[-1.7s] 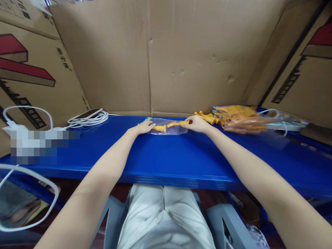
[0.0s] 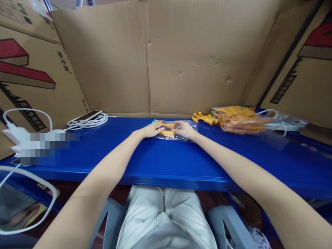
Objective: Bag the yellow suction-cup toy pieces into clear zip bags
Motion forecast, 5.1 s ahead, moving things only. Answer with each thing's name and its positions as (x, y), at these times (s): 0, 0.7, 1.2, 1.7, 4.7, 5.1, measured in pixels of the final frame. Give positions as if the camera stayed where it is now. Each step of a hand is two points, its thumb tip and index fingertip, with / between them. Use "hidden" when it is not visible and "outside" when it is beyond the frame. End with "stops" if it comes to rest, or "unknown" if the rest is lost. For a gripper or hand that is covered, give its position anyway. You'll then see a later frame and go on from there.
clear zip bag: (171, 129) (171, 129) (169, 129) (170, 129) (163, 127) (163, 128)
yellow suction-cup toy piece: (168, 126) (166, 125) (165, 125) (165, 125) (159, 124) (159, 124)
yellow suction-cup toy piece: (201, 120) (201, 120) (201, 120) (201, 120) (191, 119) (186, 125)
left hand: (165, 128)/(165, 124) (163, 127)/(161, 125) (163, 128)/(160, 126) (163, 128)/(160, 127) (156, 124)/(155, 123) (156, 125)/(156, 123)
right hand: (171, 130)/(171, 123) (172, 131)/(169, 122) (174, 131)/(169, 124) (175, 131)/(169, 124) (187, 121)/(182, 115) (183, 127)/(176, 122)

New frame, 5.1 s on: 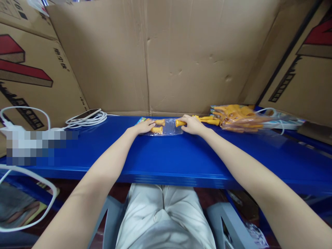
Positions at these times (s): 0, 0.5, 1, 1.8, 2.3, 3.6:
yellow suction-cup toy piece: (185, 123) (180, 127) (180, 124) (174, 125) stops
left hand: (155, 124)/(155, 121) (155, 124)/(155, 121) (156, 122)/(152, 117) (158, 123)/(159, 125) (158, 121)/(155, 127) (158, 120)/(156, 129)
right hand: (182, 126)/(176, 121) (183, 129)/(179, 124) (184, 127)/(183, 128) (180, 126)/(179, 125) (180, 127)/(178, 125) (181, 128)/(180, 128)

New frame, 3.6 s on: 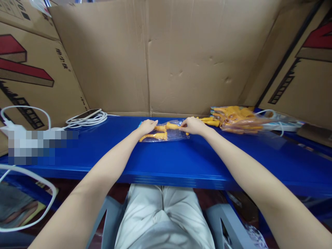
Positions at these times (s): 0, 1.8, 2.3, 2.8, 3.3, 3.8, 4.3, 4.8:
yellow suction-cup toy piece: (176, 127) (164, 125) (165, 126) (163, 127) (163, 125) (161, 125) (155, 123) (156, 123)
left hand: (158, 120)/(156, 129) (157, 116)/(160, 122) (159, 117)/(162, 122) (161, 124)/(159, 119) (165, 126)/(166, 122) (161, 123)/(161, 120) (155, 123)/(155, 120) (154, 123)/(155, 121)
right hand: (181, 129)/(180, 129) (174, 130)/(171, 124) (173, 129)/(170, 124) (169, 132)/(162, 131) (167, 129)/(166, 130) (164, 133)/(159, 130) (157, 127)/(153, 125) (190, 114)/(188, 112)

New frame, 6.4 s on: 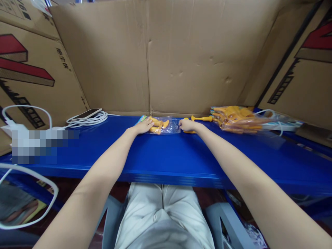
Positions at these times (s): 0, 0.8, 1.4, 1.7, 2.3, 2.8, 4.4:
yellow suction-cup toy piece: (190, 131) (190, 126) (179, 129) (173, 128) (168, 128) stops
left hand: (155, 122)/(155, 121) (155, 123)/(154, 120) (157, 123)/(156, 121) (159, 123)/(159, 121) (159, 118)/(161, 120) (162, 122)/(161, 121) (161, 117)/(164, 120)
right hand: (182, 128)/(179, 129) (186, 127)/(189, 124) (184, 130)/(181, 129) (178, 129)/(175, 128) (174, 131)/(176, 134) (174, 131)/(174, 134) (173, 128)/(172, 125)

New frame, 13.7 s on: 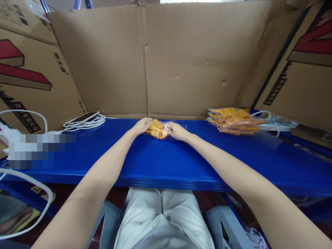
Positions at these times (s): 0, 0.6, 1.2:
right hand: (166, 130)/(163, 131) (166, 119)/(164, 125) (174, 124)/(174, 127)

